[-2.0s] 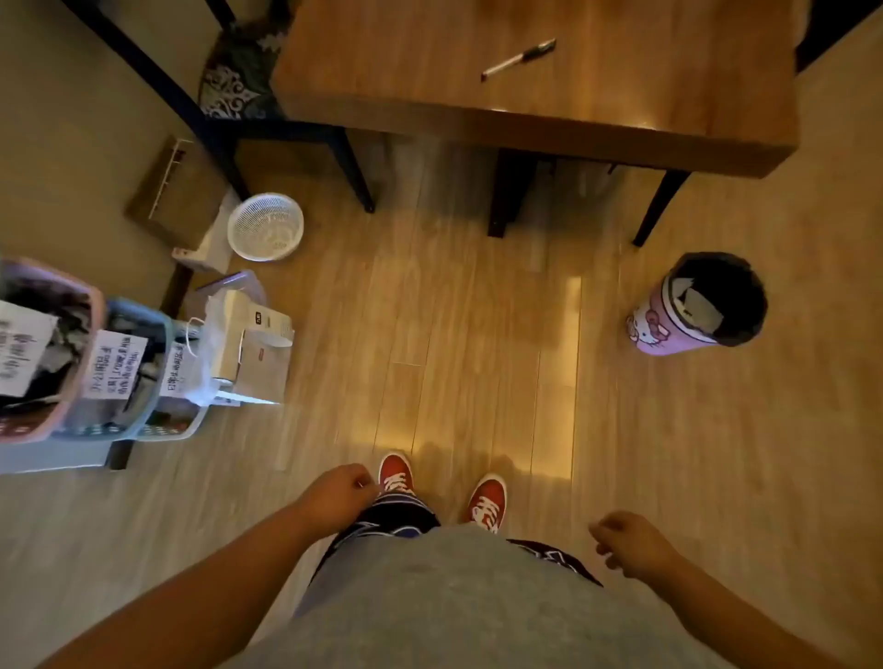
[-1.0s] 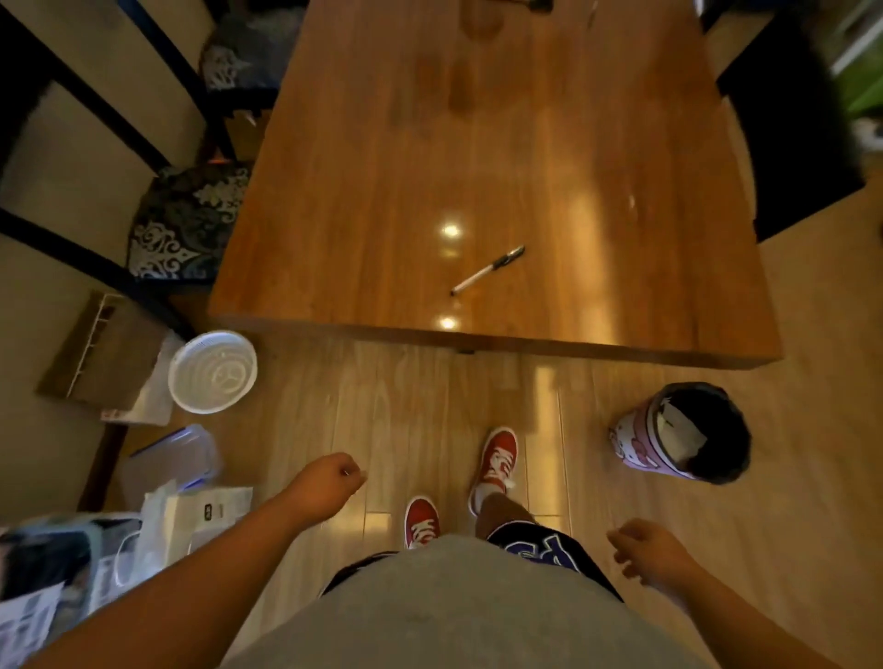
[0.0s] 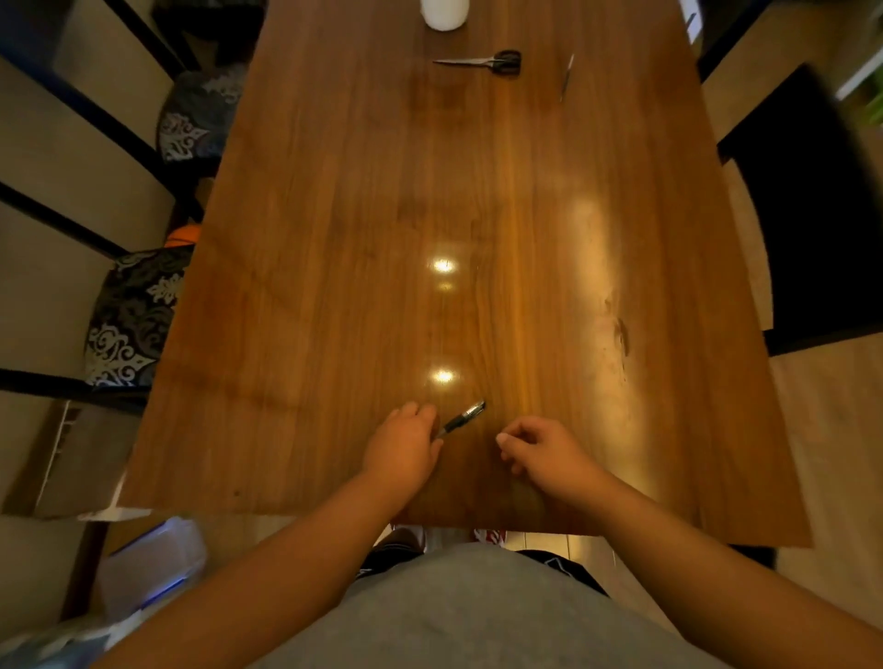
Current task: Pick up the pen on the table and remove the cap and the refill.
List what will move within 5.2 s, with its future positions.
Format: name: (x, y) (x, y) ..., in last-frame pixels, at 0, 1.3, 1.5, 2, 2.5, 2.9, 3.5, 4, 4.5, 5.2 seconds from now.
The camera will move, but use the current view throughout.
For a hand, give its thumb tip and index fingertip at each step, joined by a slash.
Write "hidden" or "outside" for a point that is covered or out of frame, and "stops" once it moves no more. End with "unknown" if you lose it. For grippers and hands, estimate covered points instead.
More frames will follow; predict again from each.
clear pen barrel with black grip: (447, 428) (434, 428) (446, 433) (460, 427) (369, 415) (378, 438) (389, 453) (424, 460) (431, 479) (424, 462)
pen cap with black clip: (473, 411) (481, 402) (491, 405) (505, 399) (556, 363) (523, 423) (515, 406) stops
small metal pen tip cone: hidden hidden hidden hidden (380, 396) (388, 417) (403, 434) hidden hidden (446, 457)
left hand: (441, 435)/(435, 423) (436, 438)/(426, 444) (442, 444)/(435, 450) (460, 437)/(453, 446) (360, 426)/(365, 440) (368, 451)/(374, 450) (381, 464)/(386, 462) (424, 470)/(429, 456) (421, 477)/(431, 489) (422, 473)/(424, 459)
right hand: (498, 434)/(495, 441) (466, 409)/(447, 410) (476, 415)/(453, 417) (487, 405)/(471, 414) (559, 364)/(560, 364) (521, 423)/(531, 427) (509, 422)/(510, 427) (449, 440)/(454, 475) (452, 455)/(461, 486) (452, 444)/(458, 468)

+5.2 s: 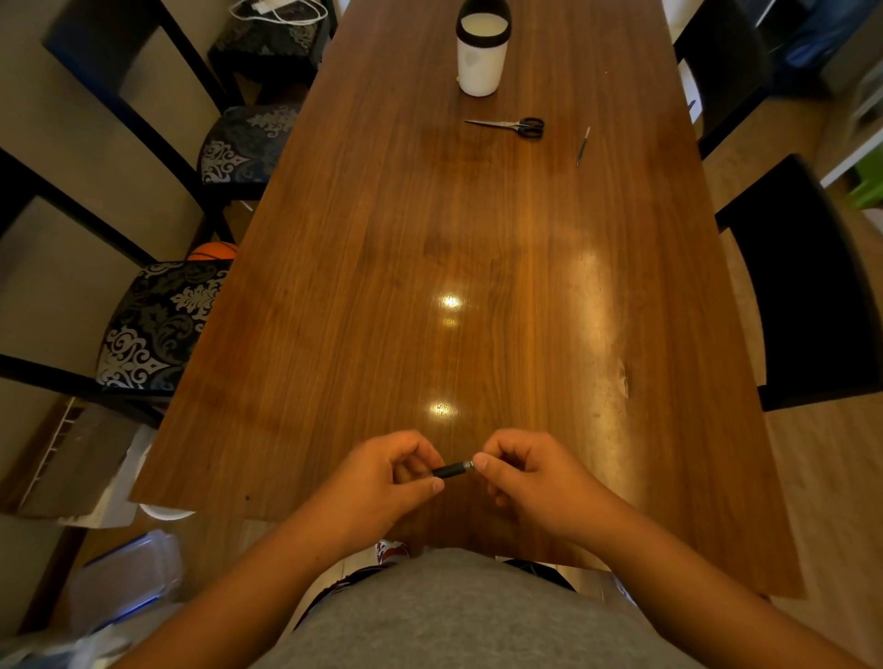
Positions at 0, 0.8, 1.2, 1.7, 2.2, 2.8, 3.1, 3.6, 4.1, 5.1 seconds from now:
clear pen barrel with black grip: (444, 472) (442, 474) (440, 463) (425, 439) (403, 444) (433, 450) (458, 453) (457, 449) (426, 438) (376, 429)
small metal pen tip cone: (470, 465) (475, 463) (475, 445) (525, 401) (525, 405) stops
empty clear pen refill: hidden hidden hidden (451, 418) (426, 422) (458, 429) (486, 432) (493, 420) (515, 371) (488, 411)
left hand: (441, 483)/(446, 468) (433, 481)/(437, 475) (430, 466)/(438, 466) (413, 439)/(421, 438) (395, 447)/(401, 440) (423, 451)/(427, 448) (449, 455)/(453, 454) (447, 453)/(451, 452) (417, 441)/(423, 440) (363, 428)/(371, 427)
right hand: (473, 457)/(478, 478) (459, 482)/(461, 463) (469, 451)/(465, 451) (519, 401)/(521, 403) (526, 410)/(530, 410) (483, 444)/(482, 435) (472, 439)/(464, 432) (511, 403)/(504, 407) (533, 345)/(530, 329) (479, 387)/(487, 400)

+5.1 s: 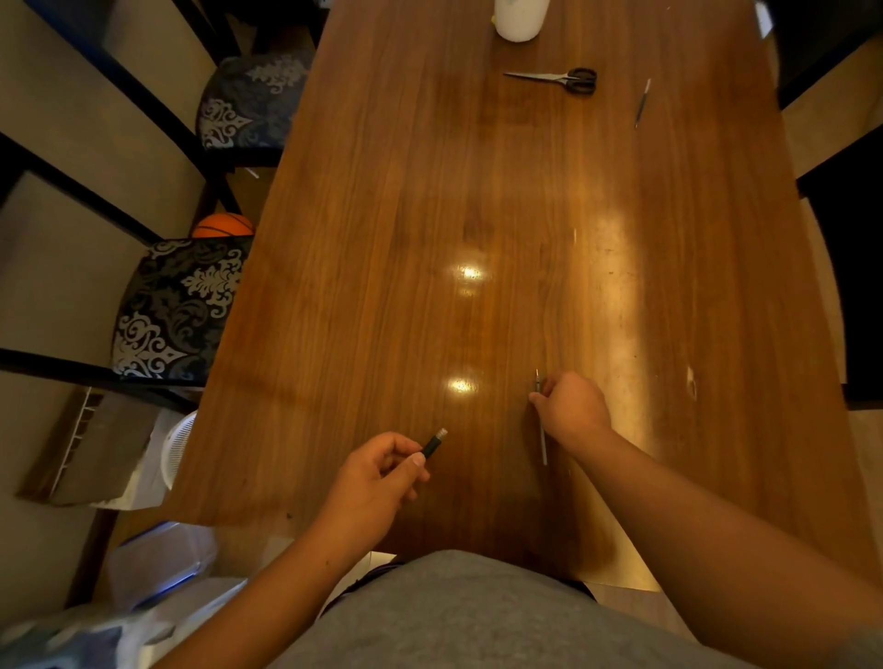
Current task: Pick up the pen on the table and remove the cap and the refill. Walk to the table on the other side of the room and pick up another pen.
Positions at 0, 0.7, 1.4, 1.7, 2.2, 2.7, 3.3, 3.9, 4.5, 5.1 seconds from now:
clear pen barrel with black grip: (428, 450) (461, 420) (495, 408) (500, 419) (498, 433) stops
left hand: (417, 455)/(427, 455) (463, 431)/(462, 446) (507, 415)/(490, 422) (514, 420)/(487, 431) outside outside outside outside outside outside
right hand: (532, 393)/(541, 408) (633, 502)/(662, 467) (625, 530)/(669, 474) (629, 534)/(673, 484) outside outside outside outside outside outside

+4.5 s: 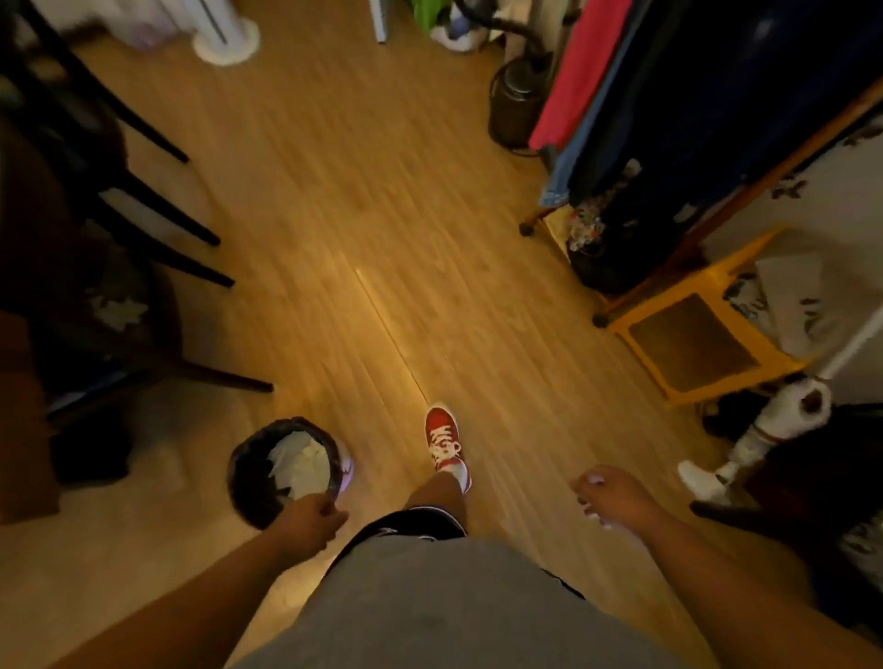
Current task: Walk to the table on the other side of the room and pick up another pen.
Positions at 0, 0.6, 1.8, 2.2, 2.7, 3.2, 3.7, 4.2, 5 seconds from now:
left hand: (345, 514)/(336, 528) (352, 301)/(350, 314) (178, 122)/(179, 129) (135, 45)/(142, 59) (73, 41)/(87, 49) outside outside outside outside
right hand: (574, 486)/(583, 501) (547, 285)/(555, 287) (312, 18)/(319, 24) outside outside outside outside outside outside

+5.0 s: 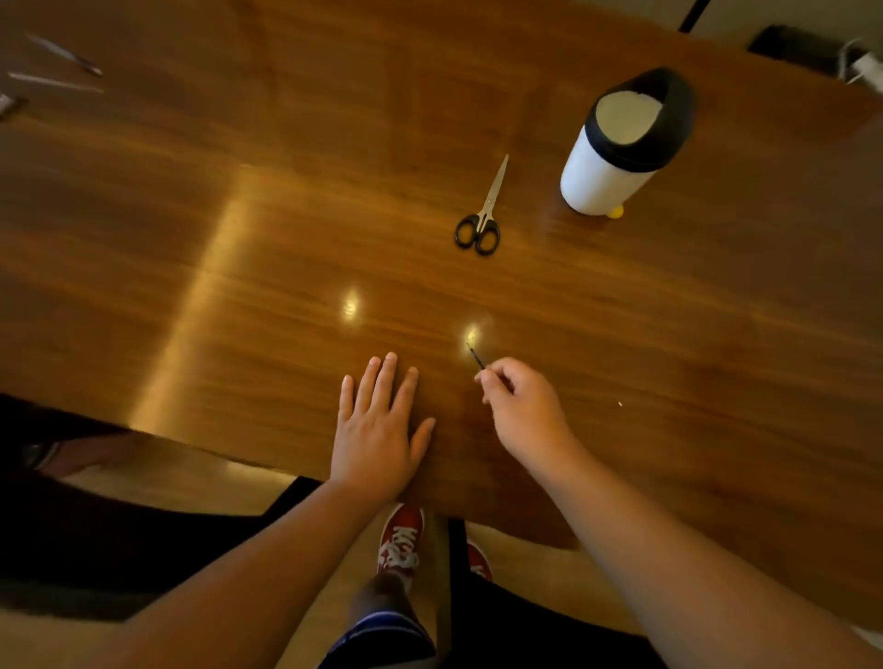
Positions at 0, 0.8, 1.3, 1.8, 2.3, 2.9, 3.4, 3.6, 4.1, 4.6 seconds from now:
black ink pen refill: (480, 363) outside outside outside outside outside outside outside outside outside
left hand: (431, 415)/(409, 370) outside outside outside outside outside outside outside outside outside
right hand: (485, 368)/(473, 385) outside outside outside outside outside outside outside outside outside

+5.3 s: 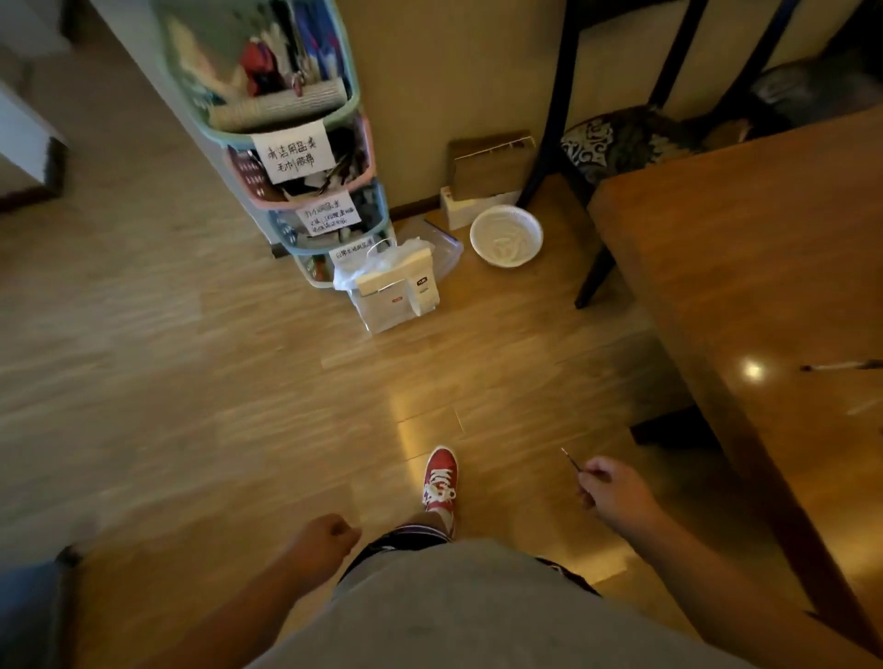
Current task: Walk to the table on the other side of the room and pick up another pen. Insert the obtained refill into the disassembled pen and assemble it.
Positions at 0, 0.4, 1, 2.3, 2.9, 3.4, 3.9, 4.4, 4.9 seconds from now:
clear pen barrel with black grip: (844, 366) (844, 366) (844, 366) outside outside outside outside outside outside
black ink pen refill: (575, 465) (671, 477) outside outside outside outside outside outside outside
left hand: (354, 532)/(347, 552) (454, 363)/(441, 371) (797, 348)/(789, 348) outside outside outside outside outside (881, 322)/outside
right hand: (580, 478)/(574, 484) (675, 495)/(666, 492) (878, 465)/(879, 458) outside outside outside outside outside outside

